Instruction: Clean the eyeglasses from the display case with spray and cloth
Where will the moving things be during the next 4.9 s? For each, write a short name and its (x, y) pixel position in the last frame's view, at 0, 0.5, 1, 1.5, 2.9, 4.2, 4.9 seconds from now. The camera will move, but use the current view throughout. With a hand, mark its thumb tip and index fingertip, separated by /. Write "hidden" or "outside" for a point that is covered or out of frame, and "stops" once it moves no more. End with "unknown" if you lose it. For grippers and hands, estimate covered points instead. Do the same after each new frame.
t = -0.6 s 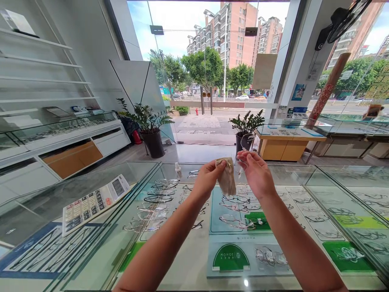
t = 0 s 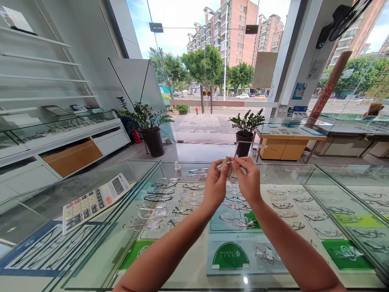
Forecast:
beige cleaning cloth: (226, 165) (236, 176) (222, 164) (230, 171) (251, 249) stops
round thin wire-frame eyeglasses: (236, 157) (244, 156) (229, 159) (239, 158) (237, 167) (226, 154) (232, 151)
left hand: (230, 164)/(227, 162) (238, 174)/(243, 166) (221, 157)/(223, 153) (231, 165)/(236, 161) (242, 181)/(231, 149) (220, 160)/(205, 147) (219, 159)/(209, 144)
right hand: (233, 161)/(230, 158) (244, 158)/(239, 155) (227, 169)/(226, 173) (243, 158)/(239, 163) (250, 169)/(249, 179) (239, 165)/(242, 148) (245, 161)/(247, 145)

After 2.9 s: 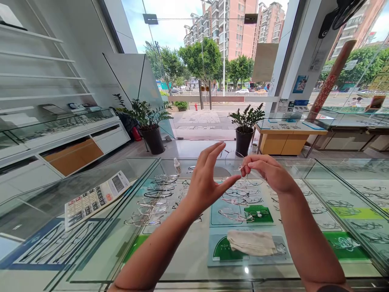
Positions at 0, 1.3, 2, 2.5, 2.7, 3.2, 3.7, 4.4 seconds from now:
round thin wire-frame eyeglasses: (235, 163) (224, 150) (229, 146) stops
left hand: (240, 176)/(228, 144) (218, 155)/(202, 143) (217, 155)/(206, 140) (218, 155)/(208, 144) (218, 155)/(208, 144) (217, 154)/(209, 143) (217, 154)/(208, 145) (219, 156)/(209, 146)
right hand: (248, 164)/(247, 174) (237, 160)/(240, 143) (243, 156)/(246, 140) (242, 155)/(245, 142) stops

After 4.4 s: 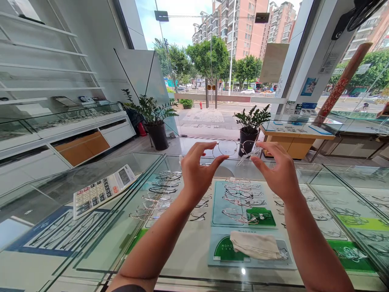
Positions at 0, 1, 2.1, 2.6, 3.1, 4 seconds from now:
left hand: (228, 155)/(218, 145) (226, 154)/(218, 144) (227, 153)/(218, 142) (226, 153)/(212, 139) (226, 153)/(211, 143) (224, 153)/(208, 142)
right hand: (252, 157)/(254, 144) (251, 156)/(255, 144) (253, 155)/(258, 143) (249, 156)/(253, 141) (246, 154)/(250, 139) (258, 149)/(256, 142)

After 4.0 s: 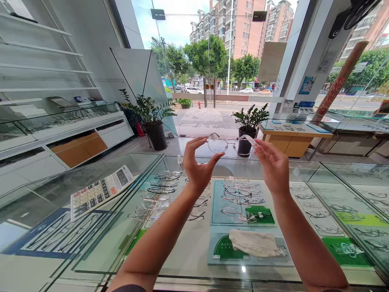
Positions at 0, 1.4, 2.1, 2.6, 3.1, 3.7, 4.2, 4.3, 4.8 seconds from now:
round thin wire-frame eyeglasses: (231, 144) (235, 156) (237, 162) (235, 156) (221, 157) (206, 167) (206, 165) (206, 165) (203, 166)
left hand: (222, 152)/(206, 141) (233, 163)/(227, 147) (236, 169)/(230, 147) (236, 161)/(235, 166) (221, 157)/(220, 160) (201, 174)/(202, 173) (198, 176)/(200, 176) (198, 176)/(199, 176) (206, 172)/(204, 173)
right hand: (255, 148)/(254, 141) (245, 158)/(243, 157) (242, 164)/(240, 164) (239, 158)/(236, 158) (230, 168)/(225, 163) (243, 158)/(237, 162) (240, 164)/(239, 167) (239, 164)/(239, 167) (242, 166)/(239, 169)

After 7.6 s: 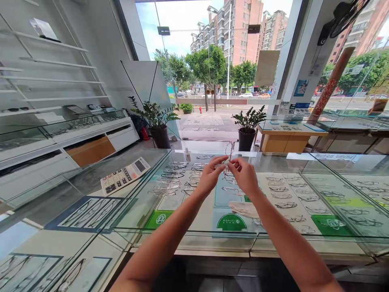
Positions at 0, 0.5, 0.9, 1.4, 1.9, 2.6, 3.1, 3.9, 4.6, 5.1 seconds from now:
small white spray bottle: (188, 155) (188, 155) (188, 155) (188, 155) (188, 155) (188, 155) (188, 155) (186, 147) (211, 160) (205, 163)
left hand: (225, 166)/(229, 158) (223, 165)/(225, 165) (221, 163)/(222, 165) (221, 163)/(222, 167) (222, 164)/(223, 167) (222, 164)/(221, 168) (215, 161)/(215, 158) (195, 152)/(191, 147) (212, 158)/(212, 153) (203, 151)/(210, 166)
right hand: (228, 163)/(230, 165) (224, 166)/(224, 169) (234, 160)/(234, 162) (229, 163)/(232, 157) (233, 166)/(235, 153) (221, 171)/(220, 163) (225, 166)/(223, 162) (231, 162)/(228, 162) (233, 159)/(229, 161) (224, 165)/(221, 171)

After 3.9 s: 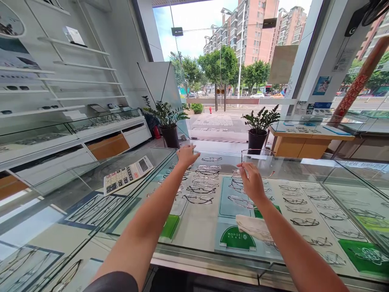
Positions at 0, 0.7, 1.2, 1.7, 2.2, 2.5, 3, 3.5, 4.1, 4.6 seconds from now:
dark red-framed eyeglasses: (244, 162) (244, 161) (232, 168) (231, 169) (240, 164) (240, 164) (239, 168) (239, 167) (248, 161) (250, 161)
small white spray bottle: (191, 147) (217, 163) (209, 167) (217, 169) (221, 172) (187, 149) (162, 159) (158, 163) (162, 165) (167, 167)
left hand: (200, 152)/(197, 147) (218, 162)/(218, 155) (208, 153)/(216, 171) (219, 161)/(221, 172) (228, 169)/(223, 179) (192, 152)/(192, 151) (168, 164)/(163, 159) (167, 168)/(160, 164) (180, 148)/(177, 141) (250, 232)/(249, 225)
right hand: (241, 167)/(236, 167) (243, 164)/(238, 166) (232, 171)/(229, 177) (229, 173)/(226, 179) (237, 166)/(232, 171) (240, 165)/(235, 168) (239, 166)/(235, 170) (239, 166)/(235, 170) (247, 160)/(244, 163) (251, 158)/(246, 161)

